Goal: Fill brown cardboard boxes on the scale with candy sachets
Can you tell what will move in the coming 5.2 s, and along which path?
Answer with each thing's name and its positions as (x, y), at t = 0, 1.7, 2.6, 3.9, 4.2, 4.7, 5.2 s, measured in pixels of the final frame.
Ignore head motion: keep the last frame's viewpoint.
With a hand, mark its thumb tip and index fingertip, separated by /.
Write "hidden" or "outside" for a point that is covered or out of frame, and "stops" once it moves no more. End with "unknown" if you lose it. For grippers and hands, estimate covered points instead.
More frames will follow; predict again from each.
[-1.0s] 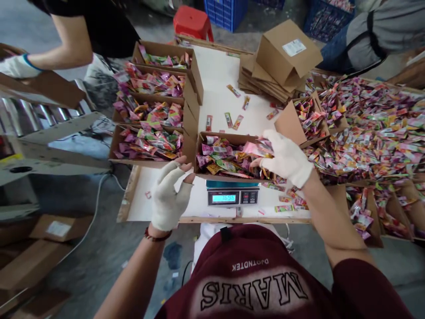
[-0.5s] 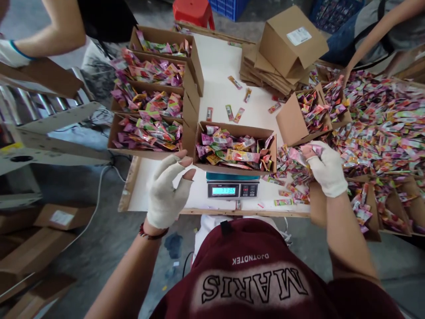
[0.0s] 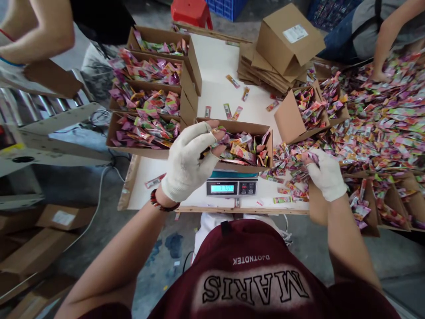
open brown box of candy sachets: (235, 146) (137, 176) (143, 169) (148, 158) stops
open brown box of candy sachets: (352, 204) (309, 165) (231, 149) stops
left hand: (218, 149)/(225, 140) (137, 196)/(146, 195) (165, 189)/(164, 183) (193, 158)/(189, 146) (177, 156)/(178, 150) unknown
right hand: (304, 158)/(304, 155) (324, 186)/(319, 186) (286, 155)/(284, 148) unknown

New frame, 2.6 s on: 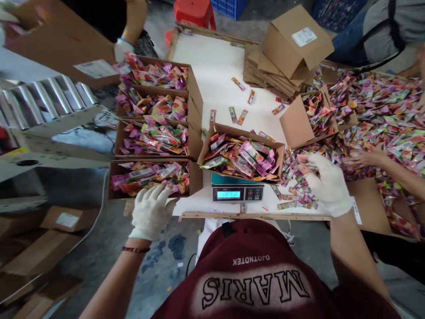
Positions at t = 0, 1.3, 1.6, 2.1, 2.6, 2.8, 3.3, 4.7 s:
open brown box of candy sachets: (153, 179) (165, 176) stops
green and white candy sachet: hidden hidden hidden hidden (290, 181) (308, 156) hidden hidden
left hand: (175, 197)/(173, 191) (207, 172)/(201, 157) (190, 170)/(189, 161) unknown

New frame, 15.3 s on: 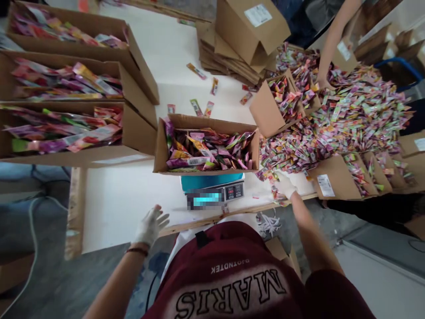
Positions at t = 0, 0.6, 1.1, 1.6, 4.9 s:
left hand: (162, 206)/(162, 208) (161, 209)/(161, 207) (158, 201)/(158, 199) (167, 192)/(167, 190) unknown
right hand: (266, 180)/(268, 171) (268, 149)/(269, 141) unknown

